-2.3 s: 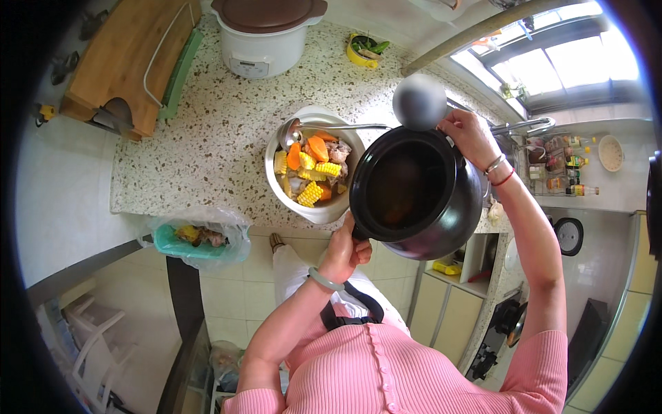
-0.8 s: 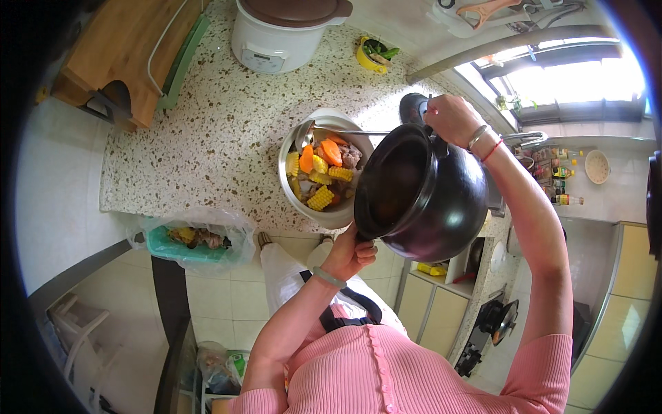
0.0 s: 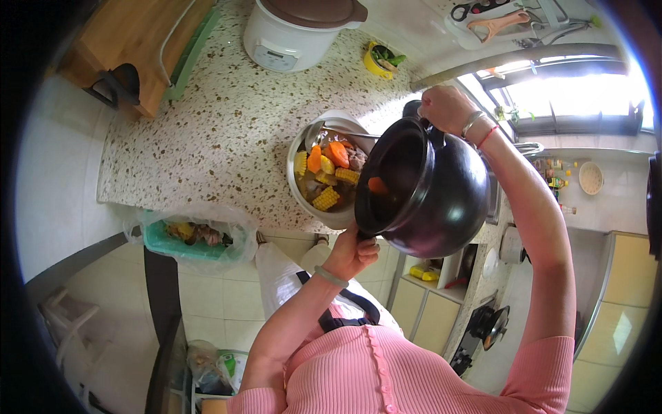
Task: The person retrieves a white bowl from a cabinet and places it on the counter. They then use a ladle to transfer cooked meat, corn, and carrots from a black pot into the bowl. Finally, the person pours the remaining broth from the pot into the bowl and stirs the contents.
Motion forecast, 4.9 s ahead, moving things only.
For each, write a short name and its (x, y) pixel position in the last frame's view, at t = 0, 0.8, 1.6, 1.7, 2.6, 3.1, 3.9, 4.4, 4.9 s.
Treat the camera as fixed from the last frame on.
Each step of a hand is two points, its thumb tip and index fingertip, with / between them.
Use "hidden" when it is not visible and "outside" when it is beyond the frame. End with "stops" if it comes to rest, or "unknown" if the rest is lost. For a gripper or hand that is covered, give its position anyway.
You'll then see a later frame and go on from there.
black clay pot: (422, 188) (421, 170) (417, 166) (420, 160) (423, 164) (424, 168) (423, 172) (435, 179) (446, 193)
left hand: (362, 218)/(370, 228) (362, 209)/(372, 217) (368, 206)/(370, 217) (373, 205)/(374, 216) (383, 206)/(381, 215) (384, 207)/(386, 215) (394, 203)/(389, 211) (365, 188)/(379, 205) (408, 184)/(405, 201)
right hand: (428, 109)/(427, 111) (408, 82)/(408, 82) (400, 79)/(401, 79) (395, 77)/(397, 76) (397, 85)/(399, 82) (399, 87)/(404, 85) (357, 91)/(360, 88) (474, 118)/(478, 121) (478, 185)/(475, 179)

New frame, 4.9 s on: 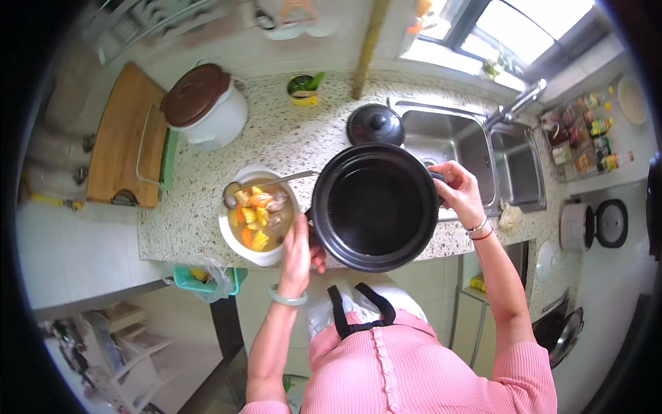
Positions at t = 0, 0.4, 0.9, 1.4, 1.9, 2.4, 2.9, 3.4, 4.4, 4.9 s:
black clay pot: (374, 207) (412, 199) (456, 162) (434, 167) (434, 164) (435, 156) stops
metal ladle: (263, 184) (263, 184) (263, 184) (263, 184) (263, 184) (263, 184) (264, 188) (282, 207) (260, 206) (261, 206)
left hand: (298, 215)/(317, 230) (358, 200)/(363, 212) (432, 159)/(427, 158) (414, 168)/(413, 166) (413, 171)/(402, 169) (392, 219)/(395, 214) (280, 271)/(279, 268) (277, 267)/(274, 265) stops
right hand: (430, 179)/(429, 172) (459, 184)/(456, 174) (488, 160)/(486, 152) (460, 161)/(457, 156) (459, 159)/(456, 153) (355, 166)/(351, 151) (298, 191)/(306, 185) (314, 226)/(315, 217) (321, 228)/(289, 215) (315, 226)/(289, 211)

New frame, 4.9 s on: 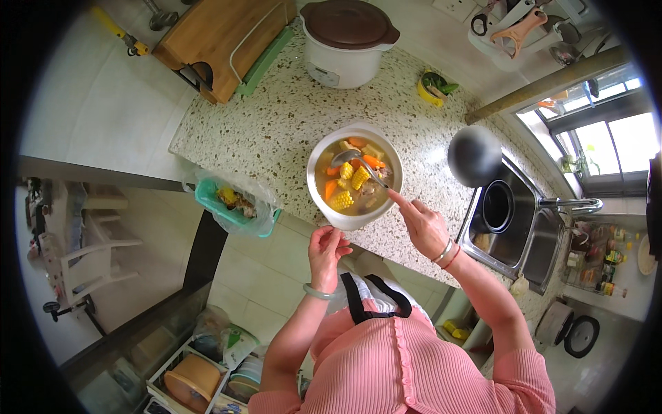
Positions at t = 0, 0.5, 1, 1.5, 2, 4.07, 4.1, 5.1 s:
metal ladle: (368, 170) (395, 195) (395, 187) (399, 191) (390, 194) (407, 195) stops
left hand: (336, 230)/(334, 228) (334, 232)/(333, 229) (329, 233)/(330, 230) (332, 226)/(333, 222) (335, 227)/(335, 224) (352, 212)/(359, 204) stops
right hand: (405, 215)/(394, 189) (431, 246)/(424, 227) (422, 238)/(417, 217) (423, 244)/(419, 223) (419, 245)/(411, 222) (423, 258)/(421, 224) (423, 258)/(421, 224) (419, 252)/(418, 223)

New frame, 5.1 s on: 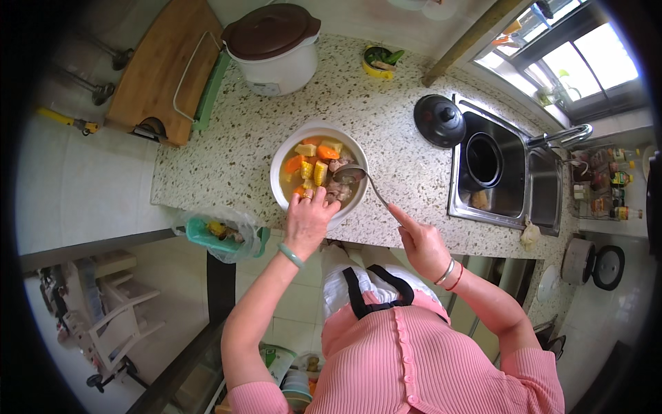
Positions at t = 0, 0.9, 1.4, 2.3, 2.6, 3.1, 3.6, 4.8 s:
metal ladle: (368, 179) (359, 156) (371, 161) (366, 150) (368, 158) (374, 167) (360, 165) (371, 157)
left hand: (324, 209)/(336, 203) (310, 218)/(324, 211) (310, 219)/(324, 212) (295, 221)/(293, 229) (299, 224)/(300, 231) (307, 224)/(300, 224) (315, 224)/(308, 219) (319, 203)/(314, 196)
right hand: (403, 233)/(393, 204) (389, 214)/(380, 181) (401, 217)/(393, 190) (399, 201)/(395, 174) (394, 208)/(392, 184) (407, 219)/(404, 191) (398, 219)/(384, 188) (415, 207)/(404, 183)

